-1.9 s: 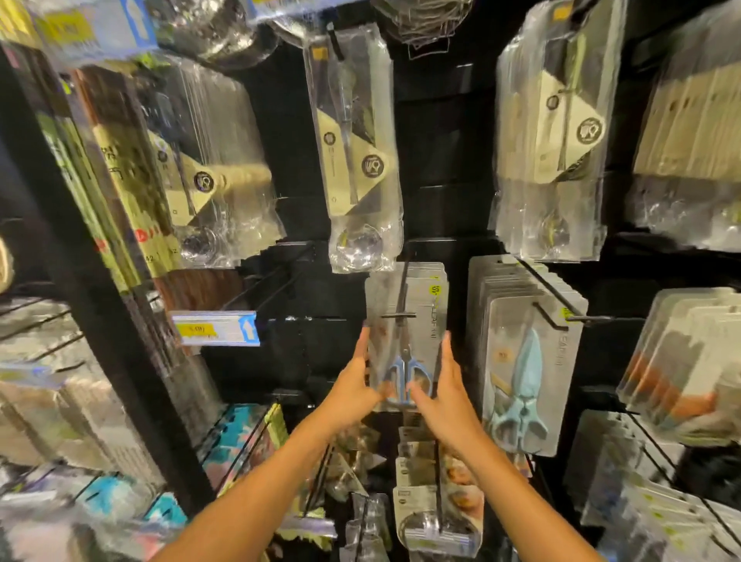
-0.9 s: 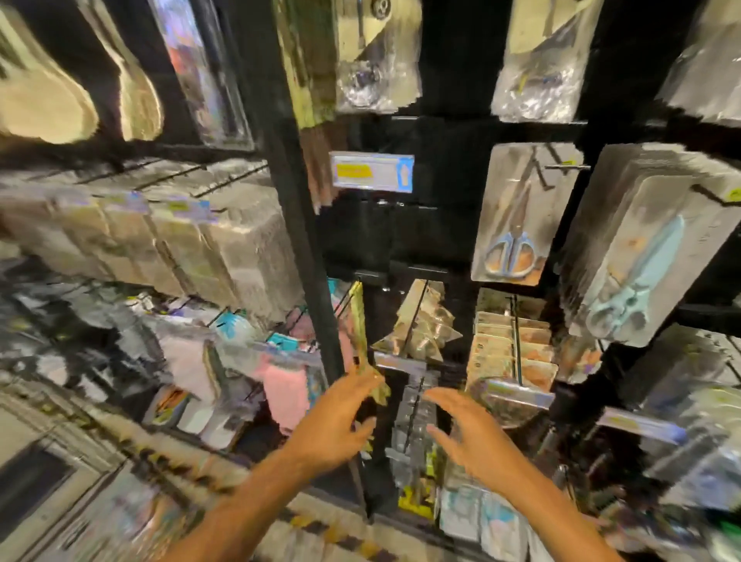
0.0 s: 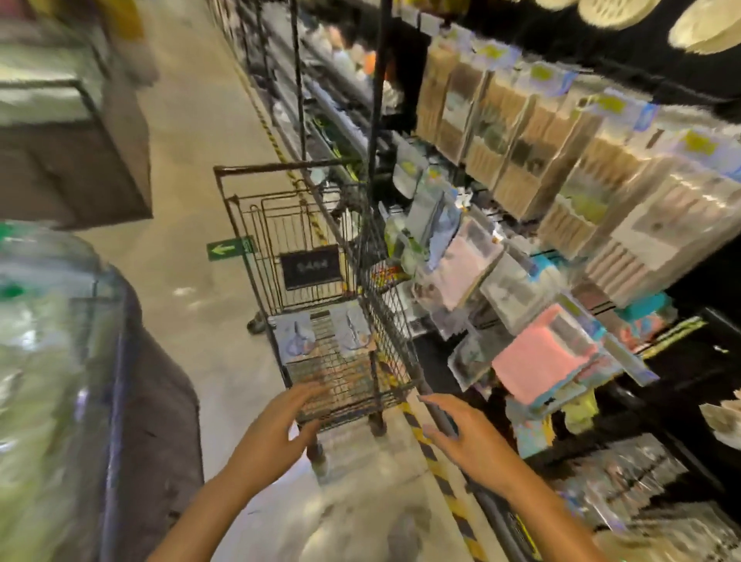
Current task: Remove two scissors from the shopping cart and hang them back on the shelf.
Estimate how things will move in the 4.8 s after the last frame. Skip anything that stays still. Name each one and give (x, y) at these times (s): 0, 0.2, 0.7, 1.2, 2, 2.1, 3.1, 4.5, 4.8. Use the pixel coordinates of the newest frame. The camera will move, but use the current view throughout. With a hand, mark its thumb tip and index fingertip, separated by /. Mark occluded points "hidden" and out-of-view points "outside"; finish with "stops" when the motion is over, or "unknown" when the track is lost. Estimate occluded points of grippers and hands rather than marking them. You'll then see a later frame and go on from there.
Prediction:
packaged blue-handled scissors: (351, 328) (351, 328) (351, 328) (351, 328) (351, 328) (351, 328) (346, 334) (309, 335) (309, 334)
packaged blue-handled scissors: hidden hidden hidden hidden hidden hidden (340, 291) (349, 317) (346, 316)
left hand: (320, 423)/(324, 390) (305, 406)/(308, 380) (323, 353)/(321, 333) (303, 327)/(302, 312) (320, 344)/(320, 331) (320, 345)/(322, 335) (330, 327)/(322, 320) (310, 331)/(295, 314) (309, 332)/(295, 312)
right hand: (422, 426)/(417, 397) (400, 395)/(395, 367) (393, 333)/(384, 317) (353, 324)/(360, 316) (356, 339)/(362, 335) (352, 338)/(359, 336) (351, 329)/(357, 315) (345, 338)/(362, 325) (352, 334)/(361, 328)

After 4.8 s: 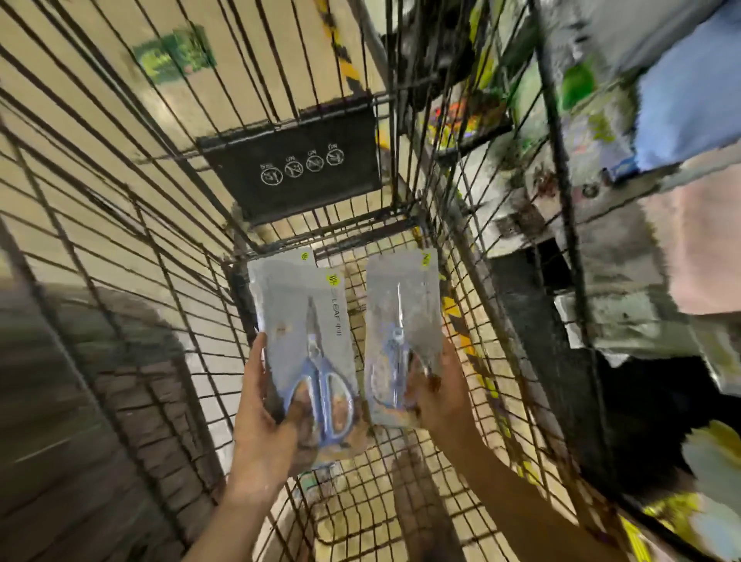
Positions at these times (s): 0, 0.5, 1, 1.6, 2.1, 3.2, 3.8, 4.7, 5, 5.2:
packaged blue-handled scissors: (313, 362) outside hidden hidden hidden hidden hidden hidden hidden hidden
right hand: (413, 369)/(432, 335) outside unknown

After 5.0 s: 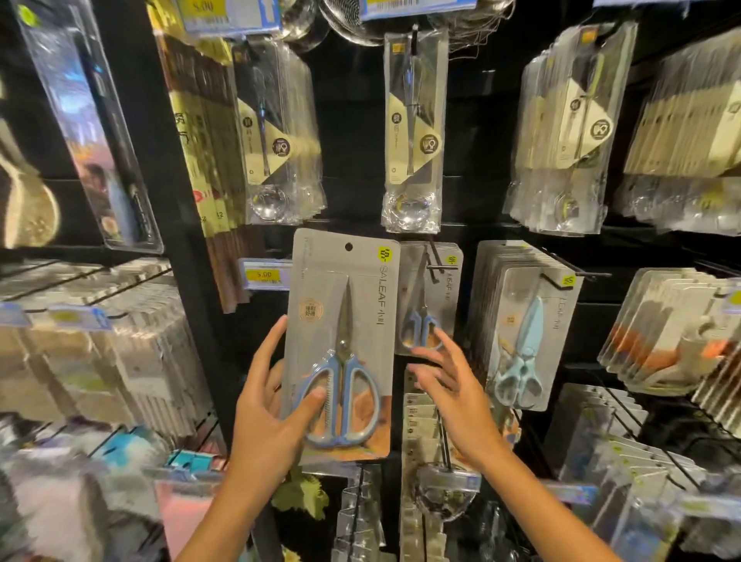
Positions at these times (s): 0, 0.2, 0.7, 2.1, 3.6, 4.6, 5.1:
packaged blue-handled scissors: (342, 345) (358, 359) (394, 385) (428, 335) (384, 327) hidden hidden
left hand: (329, 390)/(289, 321) (346, 403)/(307, 333) (379, 430)/(343, 353) (432, 375)/(391, 311) outside unknown
right hand: (419, 371)/(434, 330) (410, 382)/(430, 321) (441, 408)/(450, 353) (437, 385)/(473, 326) outside outside outside

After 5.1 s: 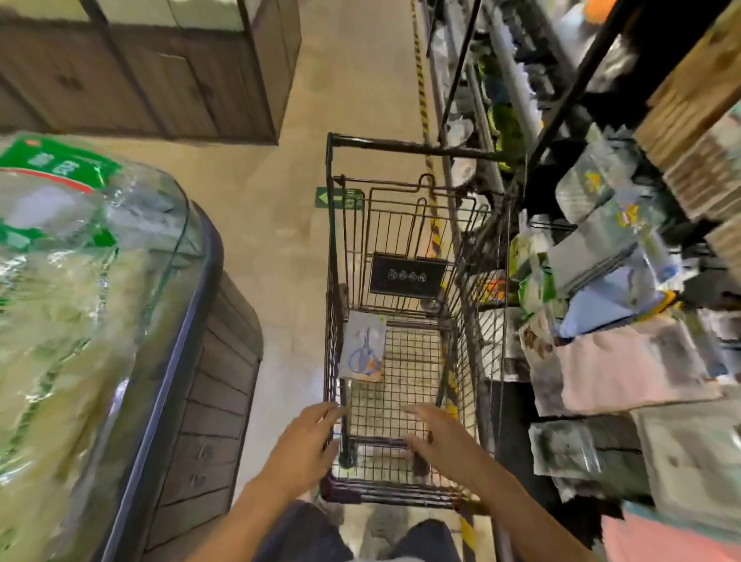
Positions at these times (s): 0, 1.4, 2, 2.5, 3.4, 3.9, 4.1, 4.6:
packaged blue-handled scissors: (364, 345) (366, 342) (396, 353) (415, 367) (433, 345) (479, 397) (530, 461) outside
packaged blue-handled scissors: hidden hidden (364, 336) (368, 343) (393, 316) (403, 319) (441, 351) outside
left hand: (332, 448)/(343, 412) (368, 362)/(363, 345) (371, 355)/(356, 347) (381, 365)/(349, 341) (383, 331)/(380, 307) (386, 341)/(392, 299) (420, 372)/(428, 309) outside
right hand: (405, 436)/(401, 406) (368, 349)/(387, 340) (401, 355)/(407, 345) (417, 376)/(427, 361) (438, 361)/(451, 339) (477, 431)/(512, 407) (523, 508)/(583, 489) unknown

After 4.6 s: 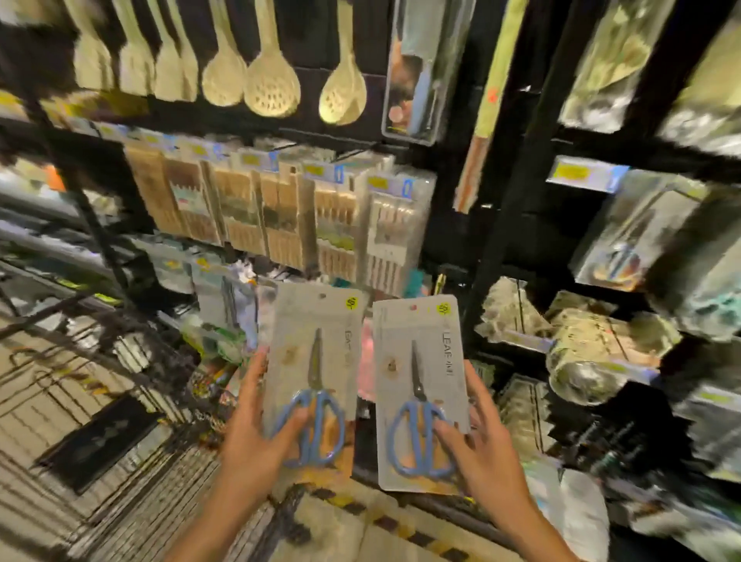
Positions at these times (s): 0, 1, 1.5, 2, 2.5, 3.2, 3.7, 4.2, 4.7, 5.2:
packaged blue-handled scissors: (421, 392) (583, 306) (566, 280) (557, 260) (561, 236) (552, 218) (545, 211) (572, 155) stops
packaged blue-handled scissors: (315, 380) (507, 242) (510, 215) (514, 212) (511, 208) (522, 194) (529, 181) (531, 185) (577, 194) (591, 239)
left hand: (310, 405)/(272, 347) (470, 276)/(449, 214) (475, 254)/(459, 196) (476, 248)/(464, 191) (473, 245)/(461, 188) (481, 236)/(471, 178) (482, 229)/(481, 171) (488, 231)/(476, 173) (523, 252)/(508, 191) (522, 208)/(527, 165)
right hand: (441, 421)/(467, 363) (583, 339)/(631, 295) (567, 312)/(606, 278) (559, 290)/(594, 256) (566, 265)/(601, 233) (553, 243)/(590, 214) (547, 230)/(571, 218) (544, 254)/(585, 228) (536, 265)/(589, 219) (564, 299)/(610, 259)

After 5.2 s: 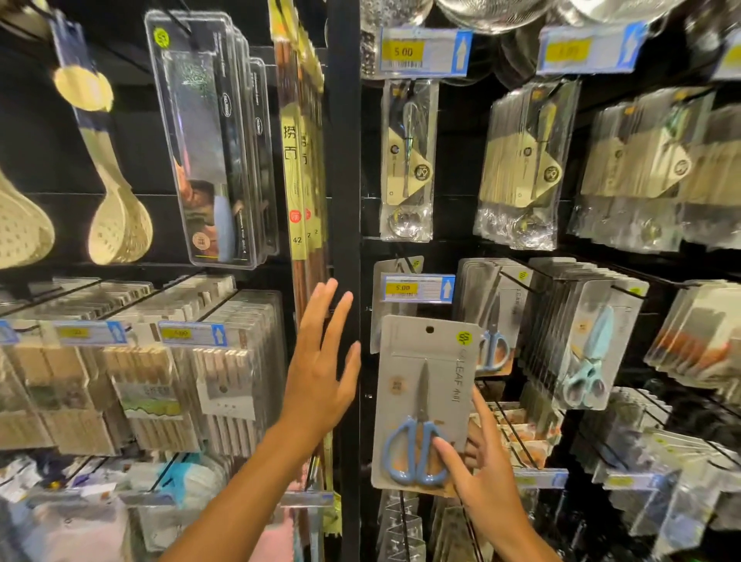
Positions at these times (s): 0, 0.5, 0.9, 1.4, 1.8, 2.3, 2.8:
packaged blue-handled scissors: (424, 406) (418, 369) (411, 359) (409, 348) (406, 322) (404, 314) (395, 299)
right hand: (436, 443)/(467, 386) (424, 402)/(452, 349) (423, 386)/(447, 338) (422, 374)/(444, 331) (415, 347)/(434, 310) (410, 329)/(425, 309) (429, 357)/(438, 331)

